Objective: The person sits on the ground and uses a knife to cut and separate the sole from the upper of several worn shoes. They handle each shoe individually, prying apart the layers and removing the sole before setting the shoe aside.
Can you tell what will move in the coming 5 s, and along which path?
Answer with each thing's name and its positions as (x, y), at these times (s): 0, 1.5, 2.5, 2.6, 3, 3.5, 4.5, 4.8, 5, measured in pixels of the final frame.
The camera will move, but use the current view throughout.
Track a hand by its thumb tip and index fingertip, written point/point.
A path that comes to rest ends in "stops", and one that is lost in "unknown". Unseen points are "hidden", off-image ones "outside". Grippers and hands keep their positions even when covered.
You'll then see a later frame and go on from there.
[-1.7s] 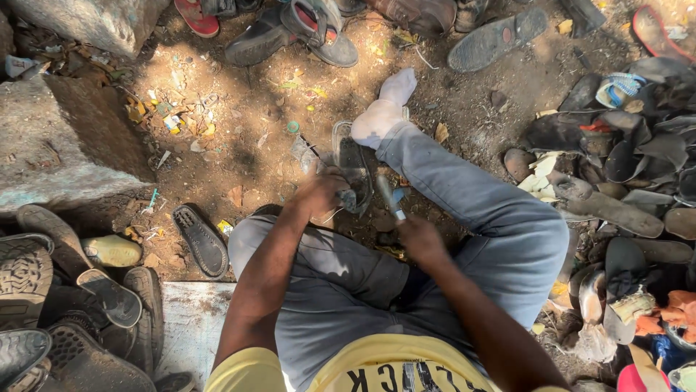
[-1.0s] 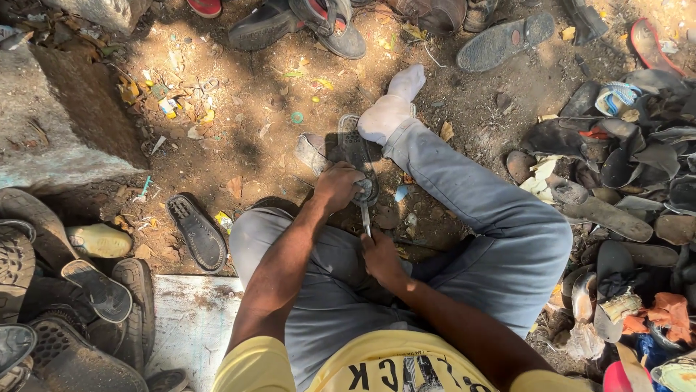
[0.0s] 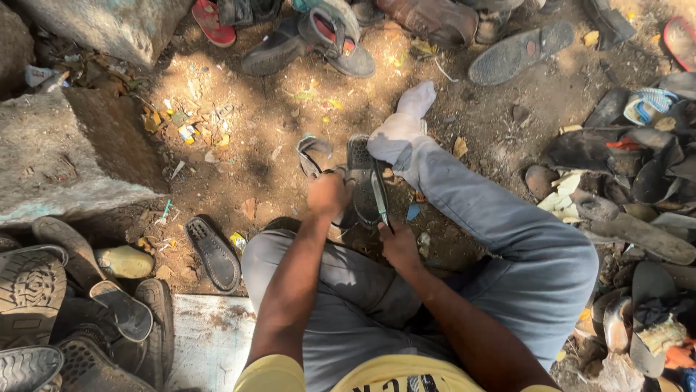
knife: (381, 203) (362, 209) (416, 211) (434, 235) (420, 200) (389, 215) (388, 201) (379, 213) (387, 207)
worn grey shoe upper: (324, 174) (332, 186) (482, 204) (482, 204) hidden hidden hidden hidden hidden
dark sole with pale rim: (364, 177) (364, 177) (364, 177) (364, 177) (341, 191) hidden hidden hidden hidden
grey shoe with red insole: (339, 42) (339, 42) (339, 42) (339, 42) (339, 42) (339, 42) (332, 168) (350, 169) (353, 165)
left hand: (351, 182)/(341, 181) (328, 180)/(326, 171) (497, 208)/(487, 190) (455, 188)/(441, 178) (331, 207)/(332, 205) (258, 143)/(248, 129) (334, 186)/(332, 185) (347, 187)/(344, 179) (351, 182)/(346, 175)
right hand: (381, 225)/(381, 225) (367, 222)/(368, 203) (420, 240)/(419, 226) (426, 236)/(424, 224) (422, 227)/(421, 209) (394, 238)/(396, 220) (390, 228)/(392, 213) (386, 240)/(388, 221) (391, 232)/(396, 215)

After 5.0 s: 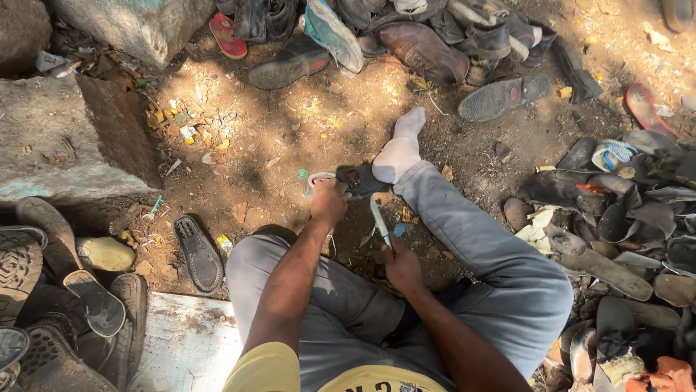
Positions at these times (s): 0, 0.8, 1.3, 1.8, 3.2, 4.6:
knife: (381, 223) (361, 199) (356, 195) (347, 200) (338, 239) (371, 243)
grey shoe with red insole: (350, 181) (345, 179) (343, 175) (345, 175) (350, 187) (365, 180)
left hand: (347, 196)/(342, 190) (350, 196)/(348, 194) (348, 190)/(349, 184) (347, 185)/(347, 179) (335, 210)/(330, 204) (370, 192)/(371, 199)
right hand: (383, 247)/(388, 231) (366, 232)/(372, 204) (360, 218)/(365, 201) (348, 212)/(346, 207) (340, 253)/(344, 239) (369, 247)/(372, 235)

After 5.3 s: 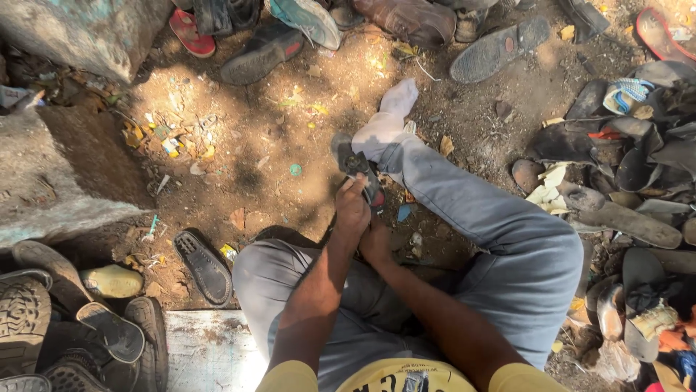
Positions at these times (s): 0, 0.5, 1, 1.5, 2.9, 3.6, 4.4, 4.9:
knife: (367, 229) (365, 223) (373, 220) (367, 200) (359, 196) (346, 243) (368, 233) (374, 229)
grey shoe with red insole: (359, 174) (361, 167) (334, 199) (332, 195) (335, 187) (333, 182) (337, 181) (336, 176)
left hand: (359, 174)/(365, 175) (367, 192)/(373, 185) (365, 195)/(361, 192) (364, 181)/(360, 186) (343, 189)/(342, 184) (327, 176)/(326, 169) (359, 200)/(344, 198) (353, 185)/(351, 191)
right hand: (365, 222)/(366, 221) (361, 236)/(359, 234) (375, 232)/(379, 224) (364, 207)/(368, 198) (364, 209)/(365, 198) (353, 258)/(358, 245) (368, 244)/(372, 232) (380, 248)/(383, 234)

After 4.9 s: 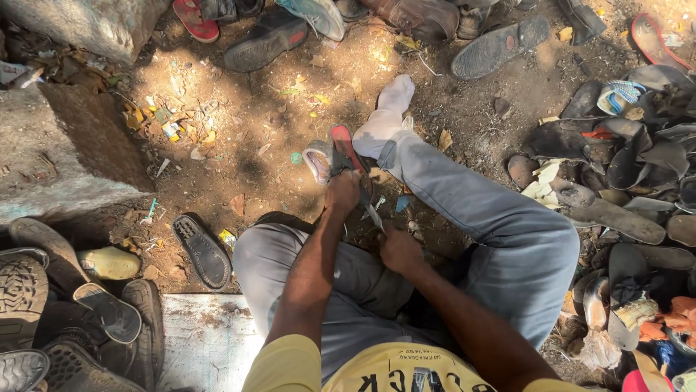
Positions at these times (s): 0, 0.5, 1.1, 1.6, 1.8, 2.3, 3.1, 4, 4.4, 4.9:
knife: (374, 216) (364, 224) (372, 209) (382, 192) (362, 175) (354, 172) (380, 202) (366, 197) (374, 200) (395, 194)
grey shoe with red insole: (338, 163) (337, 164) (332, 160) (338, 151) (332, 148) (329, 147) (292, 163) (292, 143) hidden hidden
thin brown shoe sole: hidden hidden hidden hidden hidden hidden hidden (367, 150) (367, 150) (349, 160)
left hand: (355, 172)/(352, 179) (352, 170)/(351, 178) (350, 172)/(344, 174) (338, 169)/(334, 177) (333, 169)/(329, 168) (336, 169)/(329, 176) (320, 174)/(311, 175) (305, 159)/(298, 153) (684, 225)/(692, 182) (334, 186)/(334, 195)
right hand: (380, 234)/(384, 221) (367, 247)/(373, 233) (373, 232)/(381, 219) (382, 213)/(387, 203) (369, 191)/(369, 181) (363, 199)/(355, 173) (391, 225)/(390, 215) (383, 216)/(380, 199) (391, 217)/(389, 205) (410, 213)/(409, 196)

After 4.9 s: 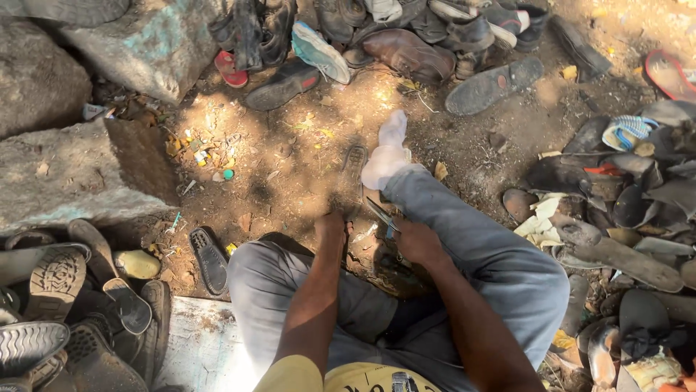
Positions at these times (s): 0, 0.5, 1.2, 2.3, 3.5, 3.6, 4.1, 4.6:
knife: (383, 216) (386, 218) (374, 208) (363, 212) (493, 33) (498, 29) (352, 157) (392, 174)
thin brown shoe sole: (348, 183) (289, 165) hidden hidden hidden hidden hidden hidden
black sole with grid heel: (210, 260) (210, 260) (210, 260) (135, 295) hidden hidden hidden hidden
black shoe with dusty sole: (494, 86) (494, 86) (494, 86) (494, 86) (512, 57) (513, 52) (343, 169) (328, 187)
left hand: (336, 206)/(336, 215) (282, 177)/(280, 173) (31, 298)/(12, 307) (130, 314)/(135, 323) (346, 179)/(342, 176) (345, 178)/(341, 176) (314, 178)/(301, 154) (312, 185)/(303, 168)
right hand: (396, 234)/(397, 219) (397, 233)/(398, 218) (386, 223)/(386, 208) (375, 225)/(373, 212) (469, 57)/(498, 61) (472, 61)/(498, 61) (368, 151)/(359, 159) (383, 193)/(388, 197)

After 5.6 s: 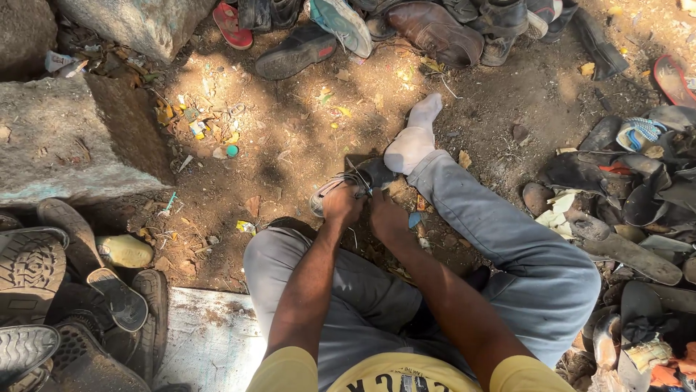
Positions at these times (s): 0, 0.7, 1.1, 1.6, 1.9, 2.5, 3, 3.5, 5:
knife: (362, 183) (374, 206) (368, 199) (355, 219) (352, 208) (360, 227) (375, 234) (367, 244) (388, 247)
black shoe with dusty sole: (357, 183) (359, 183) (358, 180) (358, 181) (360, 178) (363, 188) (378, 188) (379, 187) (396, 205)
left hand: (366, 198)/(359, 194) (363, 190)/(357, 191) (361, 189)/(357, 188) (357, 183)/(355, 181) (356, 184)/(355, 179) (346, 205)/(346, 204) (374, 202)/(366, 203) (375, 200)/(376, 197) (366, 233)/(377, 226)
right hand: (373, 202)/(377, 195) (375, 229)/(384, 216) (372, 214)/(372, 217) (356, 224)/(355, 229) (348, 216)/(348, 219) (361, 236)/(362, 233) (374, 243)/(376, 241) (368, 262)/(370, 263) (386, 254)/(382, 257)

